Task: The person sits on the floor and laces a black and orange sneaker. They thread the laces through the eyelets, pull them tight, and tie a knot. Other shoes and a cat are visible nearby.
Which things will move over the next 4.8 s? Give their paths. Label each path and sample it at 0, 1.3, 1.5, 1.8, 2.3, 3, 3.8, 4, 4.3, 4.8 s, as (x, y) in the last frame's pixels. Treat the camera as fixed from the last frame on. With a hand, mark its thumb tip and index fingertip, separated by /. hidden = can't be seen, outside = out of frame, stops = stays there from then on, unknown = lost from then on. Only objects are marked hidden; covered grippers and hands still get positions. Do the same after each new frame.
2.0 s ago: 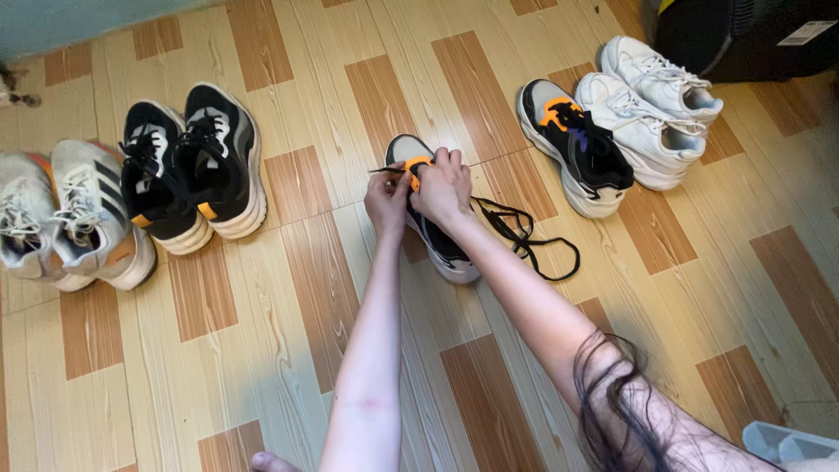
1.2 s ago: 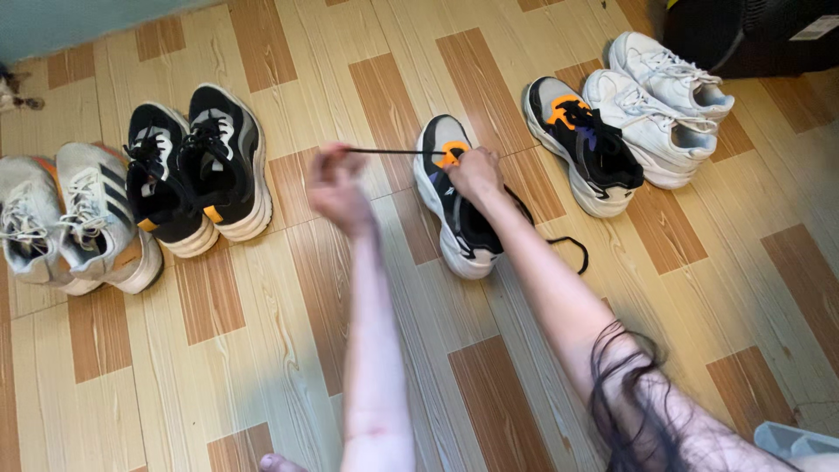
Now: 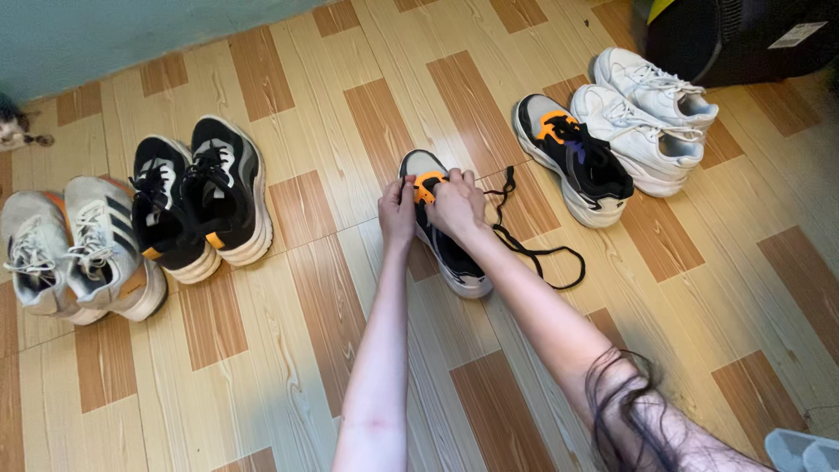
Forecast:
black and orange sneaker: (443, 226) (461, 249) (446, 250) (465, 278) (488, 344) (391, 193) (376, 201) (381, 208) (394, 241) outside
black shoelace: (509, 236) (511, 218) (501, 197) (527, 185) (500, 221) (468, 193) (448, 190) (451, 184) (468, 209) (472, 184)
left hand: (408, 182)/(412, 179) (457, 231)/(421, 193) (429, 221)/(399, 194) (427, 204)/(401, 195) (349, 226)/(343, 208) (383, 177)/(382, 188) (329, 157)/(345, 165) (321, 154)/(339, 164) (363, 159)/(365, 171) (369, 161)/(363, 176)
right hand: (428, 209)/(438, 196) (478, 152)/(486, 123) (527, 142)/(535, 116) (550, 133)/(549, 112) (446, 206)/(444, 183) (391, 190)/(400, 171) (404, 195)/(405, 171) (406, 196)/(409, 173) (414, 190)/(417, 173) (476, 221)/(476, 217)

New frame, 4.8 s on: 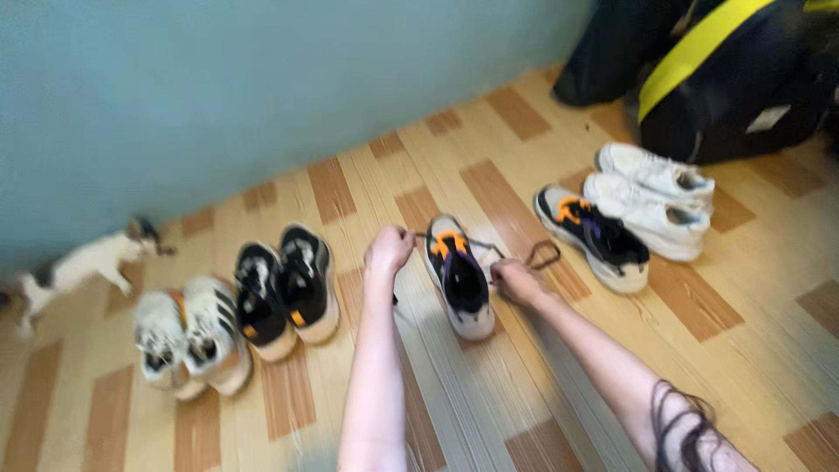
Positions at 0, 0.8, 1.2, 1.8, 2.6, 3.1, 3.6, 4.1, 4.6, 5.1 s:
black and orange sneaker: (459, 277) (459, 277) (459, 277) (459, 277) (464, 295) (463, 290) (465, 292) (467, 295) (473, 295) (480, 298)
black shoelace: (488, 246) (477, 218) (500, 243) (504, 311) (499, 291) (440, 269) (495, 278) (493, 280) (489, 274) (460, 265)
left hand: (414, 231)/(410, 243) (416, 90)/(407, 94) (437, 116)/(429, 117) (448, 287)/(445, 288) (447, 288)/(445, 285) (397, 270)/(396, 257) (446, 249)/(440, 258) (443, 257)/(441, 263) (438, 251)/(440, 262) (395, 293)/(395, 290)
right hand: (495, 277)/(495, 275) (460, 42)/(455, 50) (465, 75)/(462, 80) (521, 261)/(509, 253) (473, 274)/(473, 269) (450, 270)/(464, 249) (448, 273)/(456, 251) (447, 268)/(458, 243) (448, 270)/(465, 245) (500, 269)/(498, 269)

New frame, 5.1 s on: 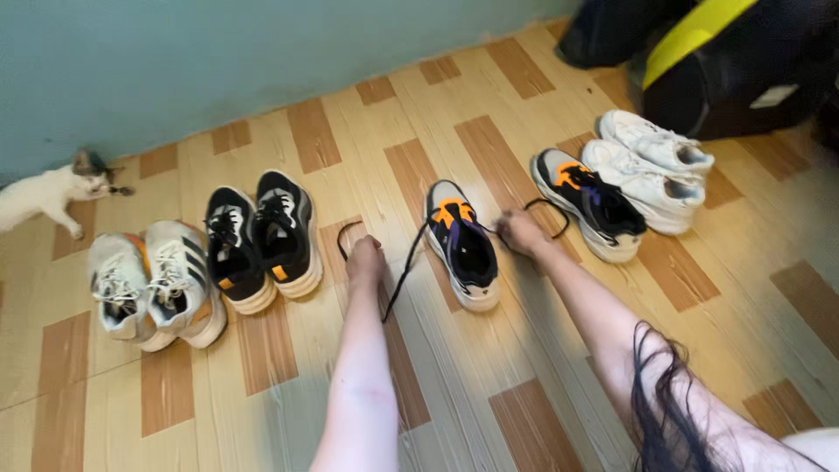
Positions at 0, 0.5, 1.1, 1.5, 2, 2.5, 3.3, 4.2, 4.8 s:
black and orange sneaker: (461, 245) (461, 245) (461, 245) (461, 245) (461, 245) (461, 245) (461, 245) (461, 245) (481, 254)
black shoelace: (452, 218) (459, 215) (509, 211) (532, 204) (542, 190) (569, 203) (576, 204) (481, 261) (468, 272)
left hand: (378, 249)/(377, 245) (359, 237)/(359, 236) (378, 219)/(381, 225) outside outside outside outside (420, 219)/(415, 215) (379, 219)/(384, 211)
right hand: (497, 222)/(494, 222) (518, 247)/(516, 243) (535, 120)/(537, 114) outside outside outside outside (505, 190)/(505, 186) (490, 237)/(504, 230)

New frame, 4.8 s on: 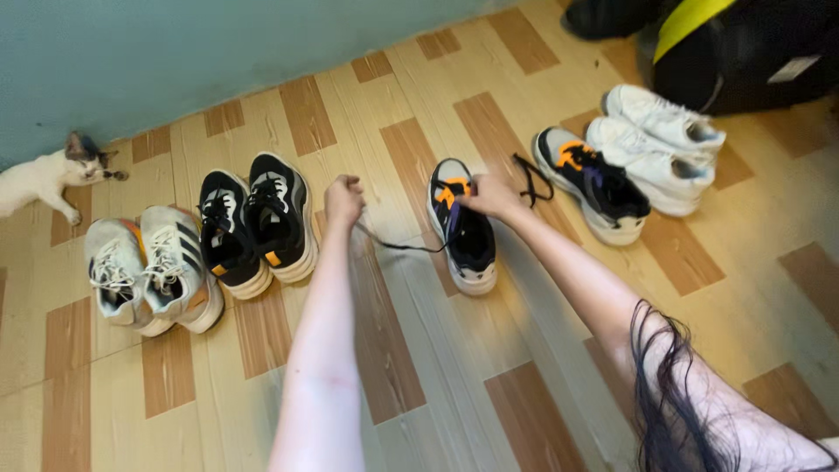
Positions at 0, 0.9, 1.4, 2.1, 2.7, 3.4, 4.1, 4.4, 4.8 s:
black and orange sneaker: (461, 226) (455, 223) (453, 211) (447, 210) (450, 219) (451, 214) (454, 219) stops
black shoelace: (439, 236) (477, 197) (456, 191) (454, 187) (456, 194) (454, 194) (455, 198) stops
left hand: (353, 186)/(358, 179) (429, 182)/(435, 175) (454, 188)/(455, 183) (452, 187)/(451, 187) (453, 194)/(451, 195) (455, 194)/(453, 192) (459, 198)/(456, 194) (458, 200)/(456, 195) (458, 205)/(458, 199)
right hand: (459, 202)/(473, 195) (452, 219)/(462, 192) (462, 206)/(469, 189) (472, 192)/(468, 186) (476, 198)/(474, 192) (467, 191)/(468, 189) (472, 206)/(472, 189) (465, 213)/(471, 184) (467, 215)/(471, 192)

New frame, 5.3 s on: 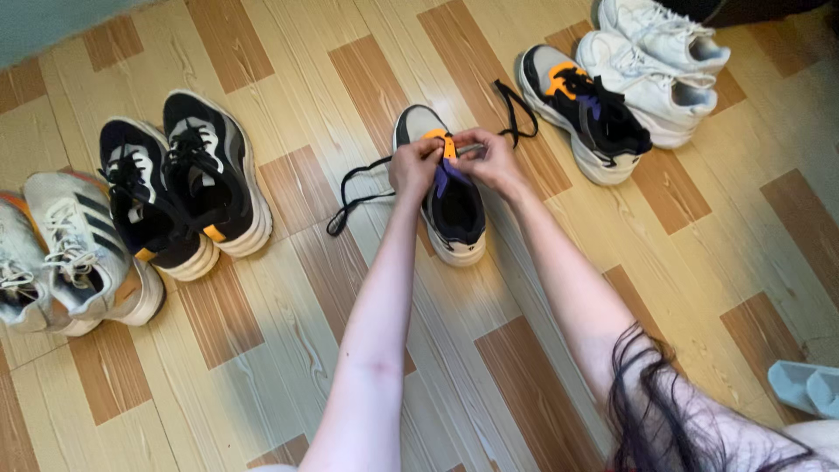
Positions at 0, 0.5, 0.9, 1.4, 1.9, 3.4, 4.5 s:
black and orange sneaker: (444, 187) (439, 187) (444, 190) (451, 179) (440, 175) (425, 185) (426, 185)
black shoelace: (440, 149) (437, 150) (441, 148) (454, 142) (468, 135) (455, 144) (468, 147)
left hand: (441, 148)/(439, 143) (440, 149)/(439, 143) (442, 150)/(431, 133) (469, 171)/(457, 140) (413, 166)/(412, 142) (434, 165)/(430, 140) (405, 177)/(396, 154)
right hand: (452, 163)/(454, 141) (453, 163)/(454, 139) (453, 154)/(454, 139) (482, 136)/(482, 133) (529, 135)/(535, 135) (512, 125)/(511, 131) (441, 140)/(446, 140)

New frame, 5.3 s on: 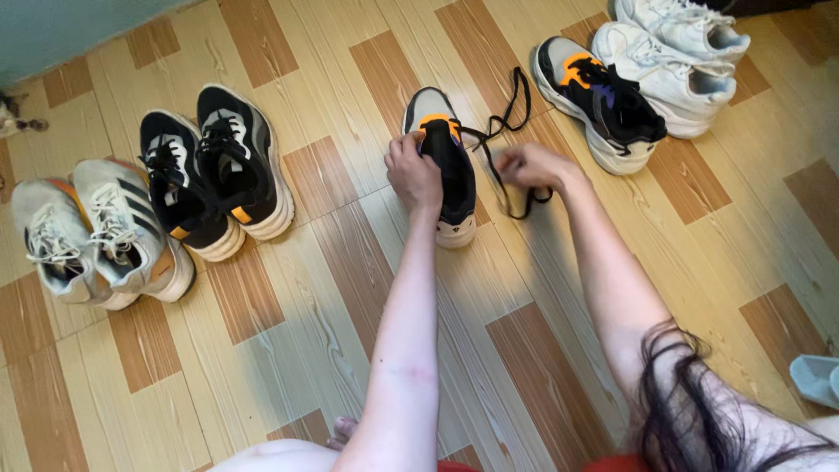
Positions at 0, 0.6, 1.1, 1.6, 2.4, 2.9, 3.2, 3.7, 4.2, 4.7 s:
black shoelace: (498, 138) (502, 142) (495, 136) (495, 117) (488, 116) (488, 116) (489, 118) (489, 121) (412, 132) (458, 127)
left hand: (419, 158)/(417, 137) (429, 156)/(428, 124) (422, 157)/(409, 138) (420, 149)/(416, 135) (418, 136)/(414, 134) (422, 138)/(416, 135) (424, 139)/(418, 137) (411, 129)/(408, 130) (294, 136)/(306, 133) (422, 139)/(413, 142)
right hand: (507, 178)/(499, 171) (495, 146)/(486, 142) (512, 111)/(515, 110) (435, 139)/(435, 133) (431, 136)/(432, 129) (429, 135)/(429, 129) (430, 136)/(432, 126) (426, 148)/(423, 124) (444, 146)/(444, 115) (449, 152)/(450, 126)

